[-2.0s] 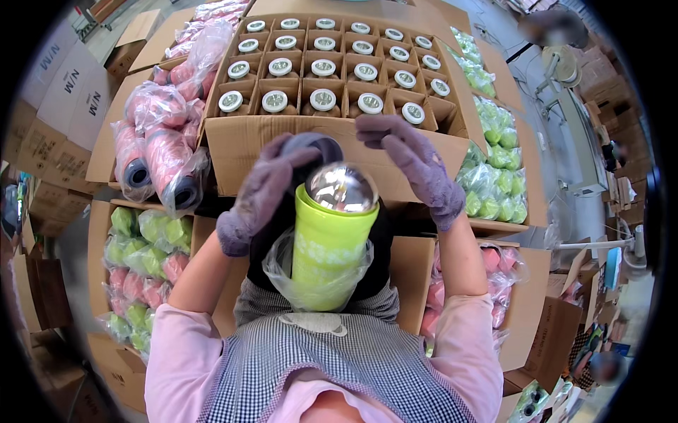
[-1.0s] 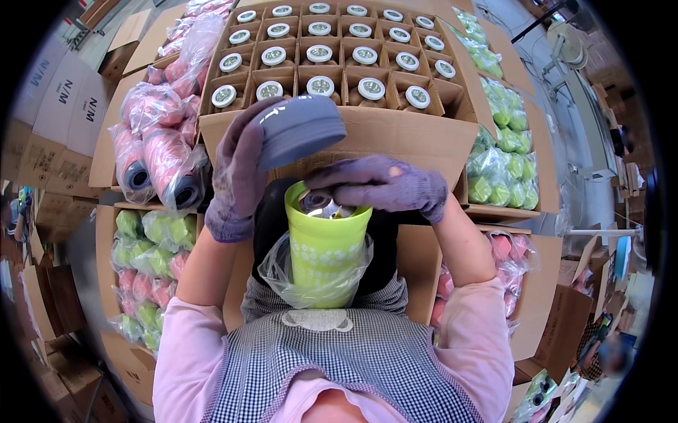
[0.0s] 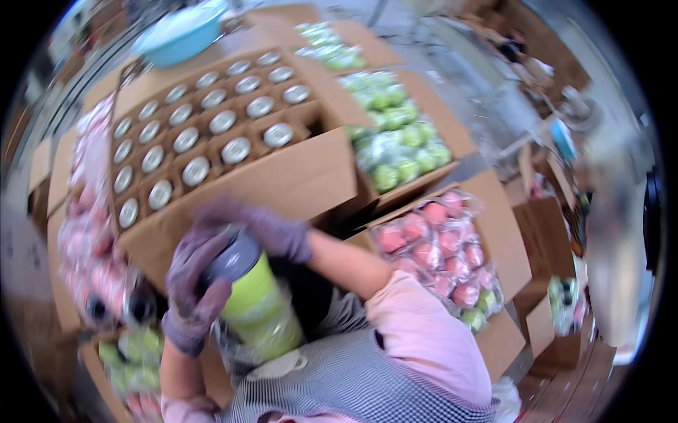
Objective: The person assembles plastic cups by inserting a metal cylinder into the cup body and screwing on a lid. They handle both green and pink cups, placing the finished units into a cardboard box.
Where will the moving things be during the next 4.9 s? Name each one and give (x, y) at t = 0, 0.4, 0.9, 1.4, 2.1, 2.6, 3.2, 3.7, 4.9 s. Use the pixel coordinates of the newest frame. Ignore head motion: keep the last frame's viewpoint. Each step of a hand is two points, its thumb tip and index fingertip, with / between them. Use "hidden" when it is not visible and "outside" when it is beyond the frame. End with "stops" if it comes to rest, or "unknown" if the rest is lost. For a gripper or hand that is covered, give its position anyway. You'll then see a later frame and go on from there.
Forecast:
green plastic cup body: (260, 312) (260, 312) (260, 312) (281, 344) (298, 323) (278, 345) (291, 323) (282, 340) (278, 356)
gray screw-on lid: (230, 257) (216, 254) (213, 255) (266, 306) (291, 267) (265, 298) (279, 267) (269, 295) (270, 357)
clear plastic bag: (254, 341) (254, 341) (254, 341) (284, 364) (299, 356) (276, 369) (291, 357) (279, 364) hidden
left hand: (221, 277)/(215, 237) (168, 256)/(162, 228) (177, 253)/(183, 228) (236, 302)/(251, 279) (292, 310)/(264, 277) (263, 339)/(251, 290) (288, 314)/(256, 274) (283, 336)/(255, 290) (260, 336)/(256, 309)
right hand: (239, 200)/(219, 206) (240, 199)/(219, 210) (229, 241)/(233, 191) (270, 345)/(215, 299) (302, 318)/(252, 283) (302, 342)/(223, 299) (273, 302)/(241, 255) (280, 329)/(220, 304) (277, 343)/(256, 338)

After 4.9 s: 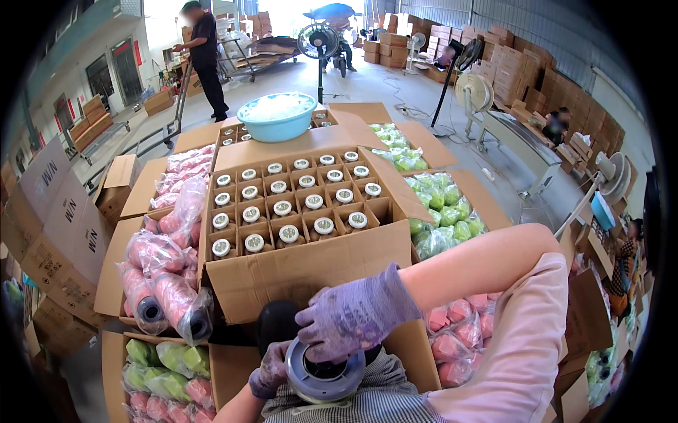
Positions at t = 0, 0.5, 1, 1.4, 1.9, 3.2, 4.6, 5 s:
green plastic cup body: (323, 386) (333, 365) (328, 352) (320, 345) (317, 347) (325, 365) (258, 333) (149, 370)
gray screw-on lid: (325, 370) (336, 324) (327, 307) (307, 304) (302, 300) (313, 318) (237, 268) (145, 328)
clear plastic bag: hidden (326, 386) (317, 375) (317, 375) (309, 362) (315, 361) (230, 327) (137, 371)
left hand: (312, 367)/(314, 347) (309, 345)/(312, 334) (297, 361)/(280, 315) (238, 274)/(233, 259) (277, 345)/(276, 338) (276, 330)/(287, 315) (248, 368)/(287, 320) (162, 398)/(157, 385)
right hand: (337, 355)/(322, 348) (337, 326)/(336, 309) (340, 303)/(327, 298) (352, 358)/(312, 292) (342, 353)/(303, 287) (303, 336)/(276, 280) (265, 297)/(275, 273) (145, 324)/(151, 327)

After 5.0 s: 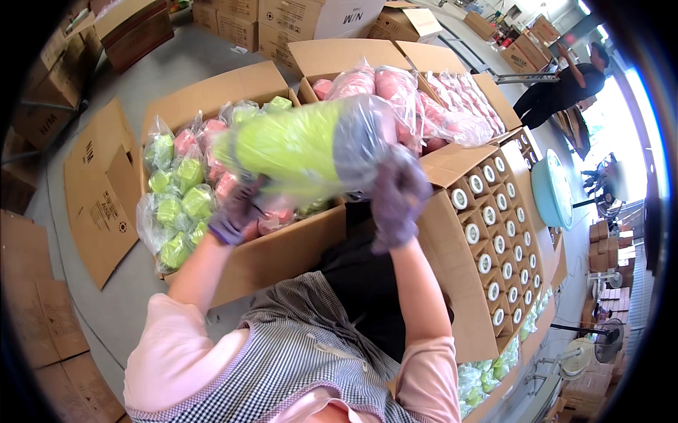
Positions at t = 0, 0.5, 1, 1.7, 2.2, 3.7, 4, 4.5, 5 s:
green plastic cup body: (288, 148) (295, 122) (275, 122) stops
clear plastic bag: (302, 150) (296, 115) (286, 104) (286, 104) hidden hidden hidden hidden hidden
green plastic cup body: hidden hidden hidden hidden (252, 80) (450, 349) stops
gray screw-on lid: hidden hidden hidden hidden (275, 118) (481, 327) (481, 327) (484, 331) (479, 324)
clear plastic bag: hidden hidden hidden hidden (259, 77) (392, 324) stops
left hand: (260, 176)/(270, 161) (281, 137)/(283, 129) (273, 121)/(274, 121) (268, 121)/(263, 116) (241, 79)/(239, 73) (473, 306)/(490, 282) (478, 316)/(487, 287) (475, 337)/(497, 300) (460, 346)/(483, 325)
right hand: (385, 154)/(381, 161) (291, 153)/(299, 157) (291, 146)/(285, 132) (266, 146)/(268, 135) (271, 143)/(270, 134) (494, 335)/(500, 302) (490, 324)/(497, 301) (495, 317)/(501, 295) (506, 307)/(487, 277)

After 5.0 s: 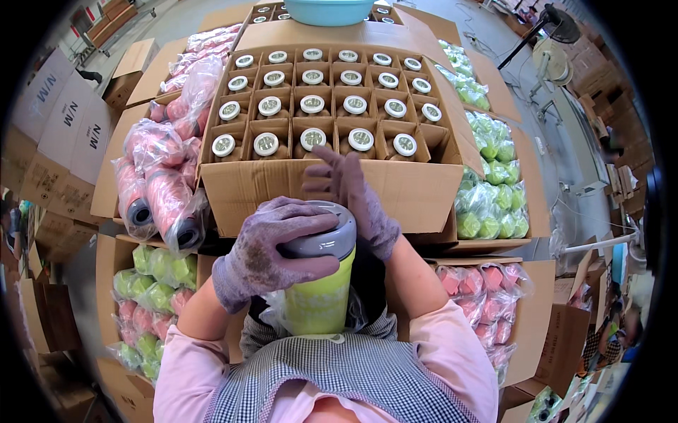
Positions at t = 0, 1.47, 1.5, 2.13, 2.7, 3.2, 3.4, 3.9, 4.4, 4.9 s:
gray screw-on lid: (320, 229) (309, 152) (299, 149) (312, 172) (272, 168) (297, 201) (244, 165) (288, 183) (328, 237) (330, 238)
shiny metal cylinder: (404, 146) (404, 146) (404, 146) (405, 95) (273, 138) (345, 238) (318, 245) (321, 260) hidden hidden
left hand: (329, 274)/(337, 217) (309, 168)/(294, 122) (297, 162)/(283, 121) (275, 110)/(319, 141) (231, 123)/(286, 106) (300, 226)/(313, 206) (229, 179)/(206, 147) (253, 181)/(266, 157) (326, 259)/(337, 221) (305, 220)/(306, 172)
right hand: (358, 152)/(319, 151) (351, 158)/(353, 146) (359, 154)/(360, 144) (397, 92)/(392, 52) (302, 218)/(279, 172) (364, 186)/(344, 160) (324, 253)/(311, 225) (332, 271)/(311, 250) (373, 180)/(332, 188) (391, 180)/(352, 182)

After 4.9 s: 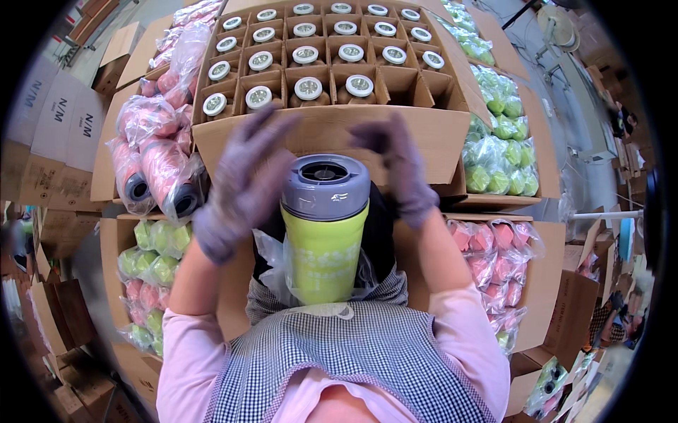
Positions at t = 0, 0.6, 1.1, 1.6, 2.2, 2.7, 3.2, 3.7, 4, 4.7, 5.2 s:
green plastic cup body: (323, 254) (318, 311) (369, 294) (350, 293) (341, 287) (344, 284) (338, 277) (316, 314) (319, 307) (292, 305) (299, 272)
gray screw-on lid: (325, 185) (325, 270) (397, 226) (373, 233) (333, 226) (329, 208) (329, 212) (329, 294) (341, 264) (304, 209) (285, 195)
clear plastic bag: (278, 273) (275, 307) hidden hidden hidden hidden (314, 308) (282, 312) (301, 320) (271, 303) (289, 290)
left hand: (297, 167)/(294, 116) (318, 241)/(328, 208) (367, 289)/(349, 233) (350, 284)/(319, 229) (322, 280)/(296, 225) (326, 278)/(308, 226) (297, 243)/(292, 210) (296, 260)/(318, 233) (299, 267)/(308, 231) (268, 247)/(264, 232) (264, 253)/(258, 242)
right hand: (389, 122)/(348, 128) (339, 307)/(282, 248) (386, 267)/(360, 208) (350, 284)/(312, 226) (325, 283)/(281, 222) (308, 234)/(316, 178) (305, 241)/(306, 195) (352, 292)/(298, 279) (357, 263)/(328, 221) (352, 293)/(310, 187) (357, 280)/(326, 182)

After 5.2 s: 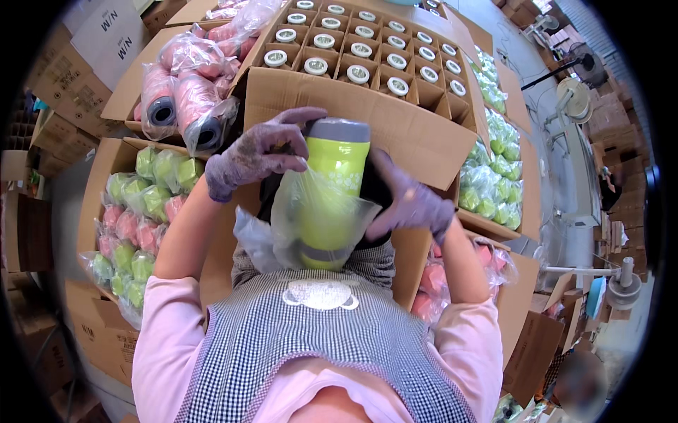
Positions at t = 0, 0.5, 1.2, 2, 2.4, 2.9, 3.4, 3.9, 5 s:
green plastic cup body: (332, 196) (335, 204) (288, 216) (237, 252) (119, 176) (130, 156) hidden hidden hidden
gray screw-on lid: (338, 131) (354, 129) (333, 139) (245, 206) (160, 125) hidden hidden hidden hidden
clear plastic bag: (307, 220) (305, 219) (311, 191) (265, 236) (126, 172) (130, 156) hidden hidden hidden
left hand: (303, 171)/(301, 161) (309, 186)/(306, 173) (374, 79)/(365, 60) (258, 187)/(289, 166) (117, 211)/(121, 199) (137, 177)/(135, 177) (118, 130)/(114, 131) (340, 145)/(352, 138) (417, 208)/(431, 209)
right hand: (369, 232)/(371, 135) (383, 211)/(391, 169) (402, 152)/(410, 129) (272, 338)/(269, 352) (163, 136)/(163, 130) (166, 180)/(163, 174) (404, 247)/(427, 240) (398, 273)/(415, 269) (416, 322)/(412, 320)

